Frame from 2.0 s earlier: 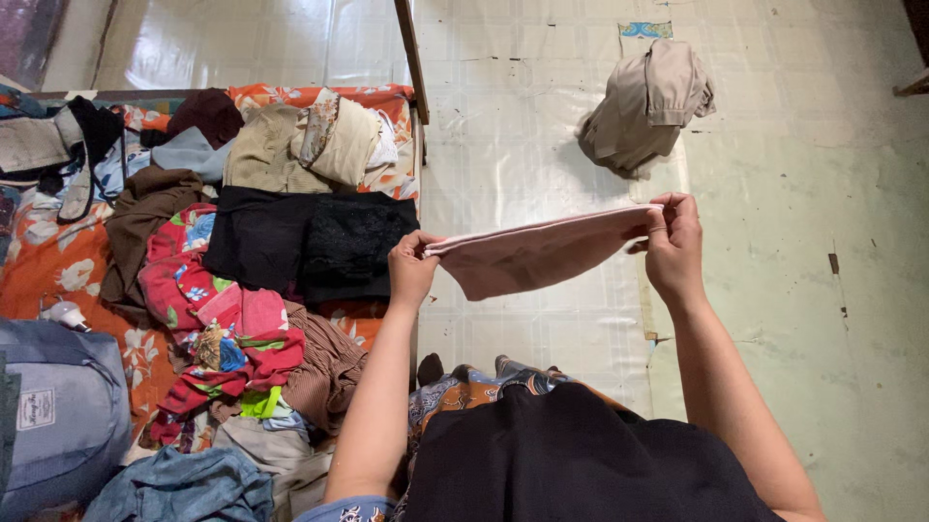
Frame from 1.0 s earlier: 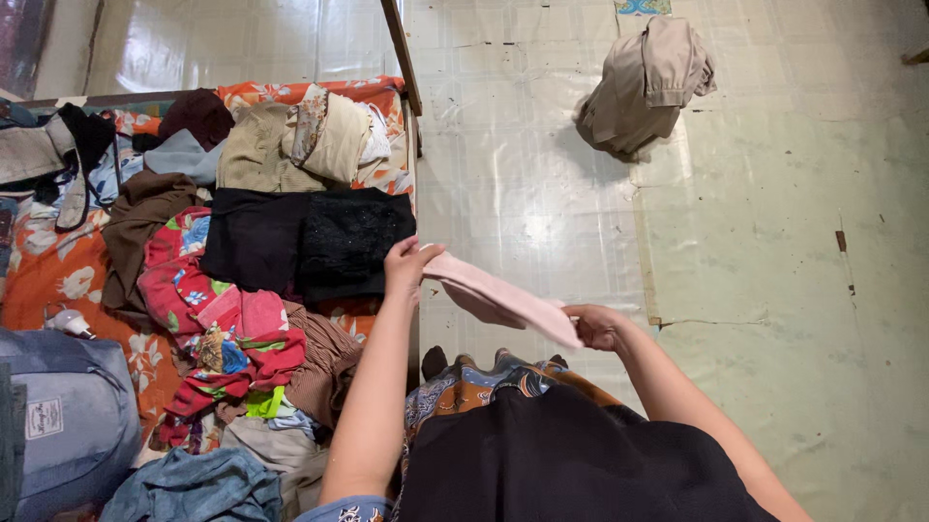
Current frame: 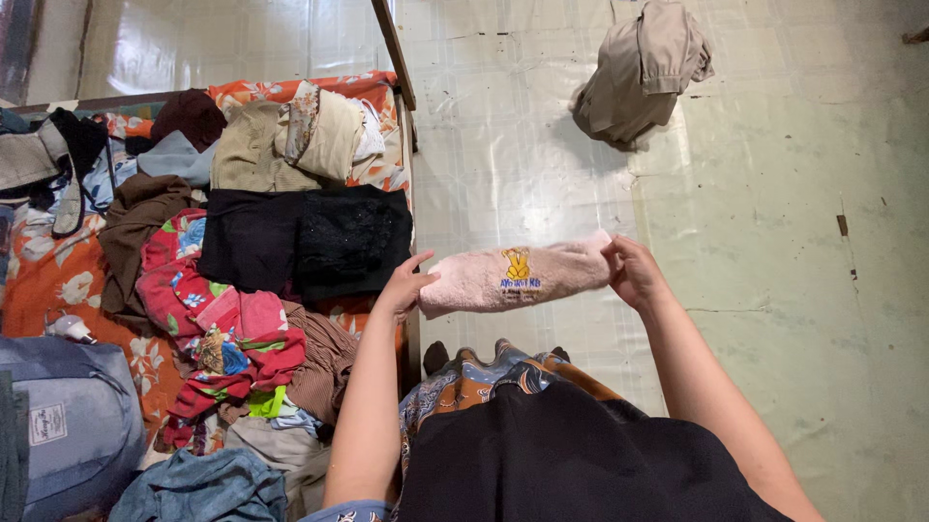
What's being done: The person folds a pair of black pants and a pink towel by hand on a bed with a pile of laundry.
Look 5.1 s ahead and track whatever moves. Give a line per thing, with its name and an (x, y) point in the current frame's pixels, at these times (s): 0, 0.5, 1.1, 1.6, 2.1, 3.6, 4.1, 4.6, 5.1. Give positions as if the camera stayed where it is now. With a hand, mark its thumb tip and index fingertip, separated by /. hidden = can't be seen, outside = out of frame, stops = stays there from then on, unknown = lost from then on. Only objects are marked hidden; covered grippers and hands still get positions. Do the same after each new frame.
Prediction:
pink towel: (515, 277) (514, 270) (512, 259) (538, 247) (579, 218) (520, 218) (518, 222) (532, 219) (519, 221)
left hand: (436, 275)/(434, 258) (427, 267)/(428, 253) (420, 266)/(420, 251) (445, 237)/(439, 227) (506, 207)/(513, 198) (408, 225)/(393, 206) (402, 225)/(402, 211) (443, 203)/(437, 211) (521, 230)/(507, 225)
right hand: (607, 245)/(608, 243) (593, 270)/(582, 262) (613, 241)/(606, 240) (634, 220)/(635, 218) (680, 173)/(676, 169) (637, 192)/(635, 175) (655, 177)/(649, 170) (620, 178)/(622, 180) (537, 217)/(548, 204)

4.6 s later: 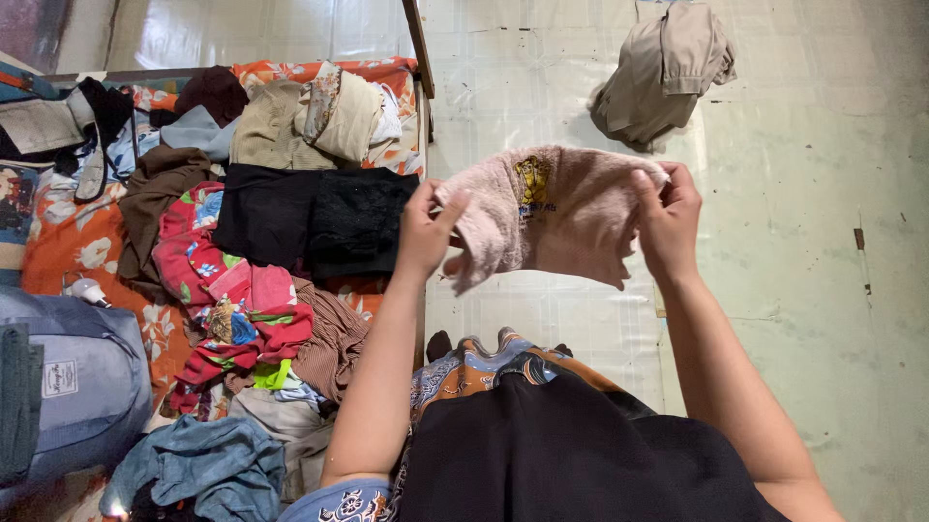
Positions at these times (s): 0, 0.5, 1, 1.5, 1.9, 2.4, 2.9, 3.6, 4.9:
pink towel: (549, 210) (537, 211) (531, 211) (559, 249) (563, 250) (551, 241) (525, 228) (543, 224) (554, 212)
left hand: (462, 189)/(455, 198) (538, 220)/(524, 215) (535, 226)/(546, 220) (511, 265)/(504, 229) (536, 235)/(499, 196) (532, 243)/(529, 220) (504, 223)/(503, 210) (523, 255)/(497, 210) (529, 274)/(533, 230)
right hand: (640, 174)/(641, 176) (555, 207)/(566, 195) (565, 228)/(564, 194) (608, 216)/(599, 200) (624, 204)/(615, 186) (620, 201)/(599, 204) (567, 241)/(558, 223) (581, 231)/(569, 212) (607, 236)/(598, 201)

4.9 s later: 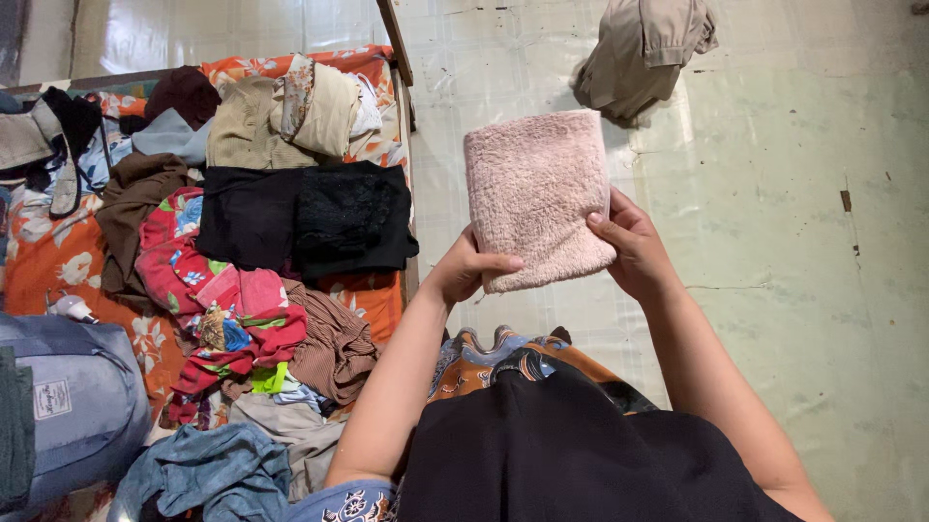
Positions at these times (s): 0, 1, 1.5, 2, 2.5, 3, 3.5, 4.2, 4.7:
pink towel: (537, 197) (545, 191) (534, 235) (519, 243) (525, 251) (500, 246) (497, 251) (512, 241) (505, 258)
left hand: (515, 262)/(518, 216) (498, 254)/(497, 208) (505, 236)/(499, 221) (476, 220)/(469, 215) (467, 222)/(463, 216) (432, 219)/(435, 217) (434, 224)/(437, 222) (454, 237)/(455, 222) (448, 246)/(448, 254)
right hand: (592, 219)/(581, 183) (611, 201)/(621, 176) (599, 195)/(591, 186) (549, 226)/(585, 205) (599, 203)/(578, 220) (558, 230)/(560, 230) (553, 228)/(567, 227) (575, 214)/(572, 223) (537, 224)/(540, 227)

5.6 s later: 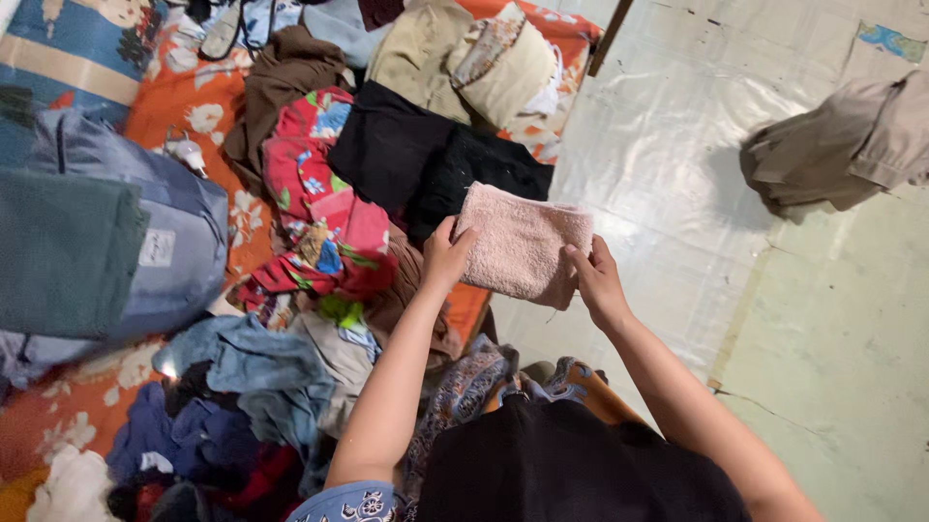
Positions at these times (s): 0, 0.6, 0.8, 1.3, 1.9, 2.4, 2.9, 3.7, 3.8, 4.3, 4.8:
pink towel: (523, 245) (448, 229) stops
plain black garment: (389, 151) (389, 151) (389, 151) (392, 141) (372, 127) (301, 129) (334, 270) (663, 395) (670, 384) (704, 412) (638, 395)
left hand: (477, 227)/(468, 219) (437, 207)/(417, 188) (432, 212)/(413, 195) (417, 196)/(408, 197) (332, 131)/(319, 133) (194, 54)/(165, 46) (131, 103)/(57, 65) (614, 206)/(616, 145) (642, 241)/(639, 183) (629, 308)/(655, 275) (604, 259)/(625, 273)
right hand: (571, 248)/(569, 240) (531, 240)/(555, 220) (523, 232)/(541, 212) (523, 231)/(528, 216) (522, 232)/(523, 219) (519, 238)/(517, 220) (529, 255)/(522, 228) (664, 300)/(650, 295) (688, 299)/(674, 296) (728, 302)/(693, 308) (671, 334)/(669, 288)

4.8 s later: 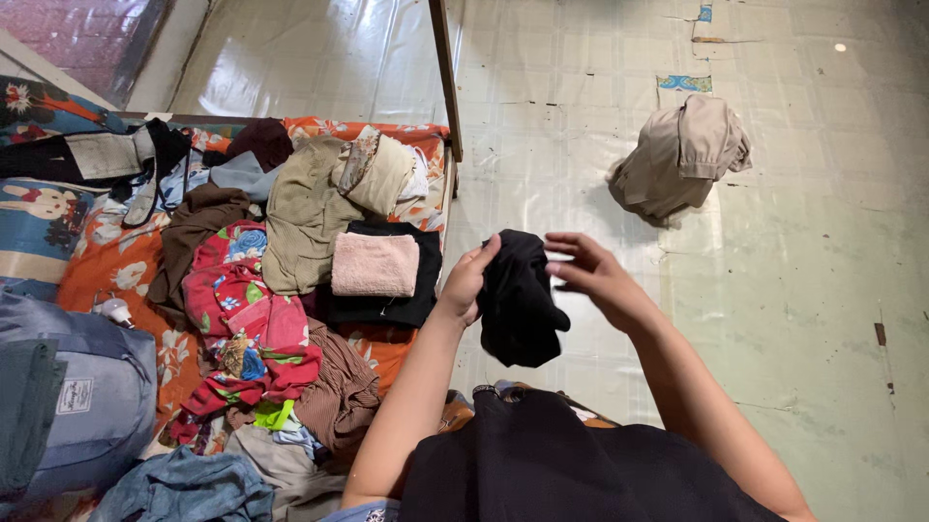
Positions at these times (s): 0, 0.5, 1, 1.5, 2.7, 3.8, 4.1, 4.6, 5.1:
plain black garment: (517, 297) (505, 269) (546, 239) (534, 271) (529, 285) (578, 275) (534, 277) (506, 308) (554, 268)
left hand: (492, 236)/(518, 246) (488, 248)/(491, 235) (438, 226)/(450, 218) (493, 248)/(496, 249) (496, 274)/(506, 247) (507, 298)/(518, 292) (525, 291)/(529, 286) (517, 280)/(519, 277) (510, 302)/(503, 293)
right hand: (554, 267)/(547, 238) (544, 276)/(546, 292) (683, 204)/(672, 188) (587, 251)/(573, 217) (578, 248)/(557, 228) (683, 220)/(666, 207) (574, 271)/(576, 233) (528, 282)/(527, 272) (590, 214)/(590, 207)

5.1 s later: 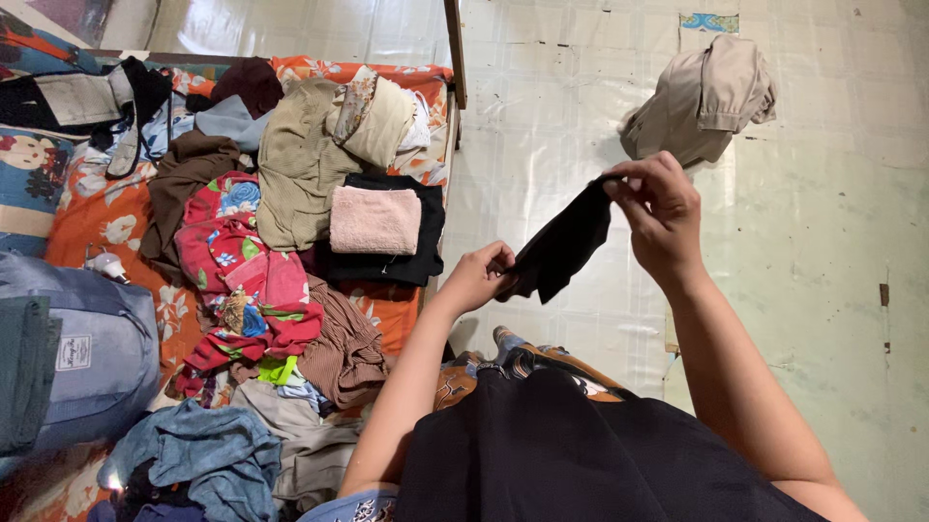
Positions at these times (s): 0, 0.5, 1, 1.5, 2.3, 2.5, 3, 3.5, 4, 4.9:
plain black garment: (563, 244) (554, 255) (538, 266) (508, 263) (441, 229) (439, 230) (451, 243) (556, 290) (532, 285) (535, 278)
left hand: (515, 277)/(507, 267) (541, 243)/(536, 199) (571, 234)/(571, 216) (539, 233)/(546, 221) (394, 157)/(397, 150) (353, 142)/(354, 134) (320, 140)/(322, 145) (544, 273)/(547, 252) (550, 259)/(531, 256) (527, 241)/(514, 244)
right hand: (606, 189)/(606, 182) (602, 205)/(596, 203) (596, 223)/(596, 202) (541, 282)/(539, 279) (564, 270)/(559, 264) (571, 252)/(570, 259) (577, 272)/(578, 289) (585, 237)/(571, 254) (586, 237)/(584, 224) (575, 247)/(577, 249)

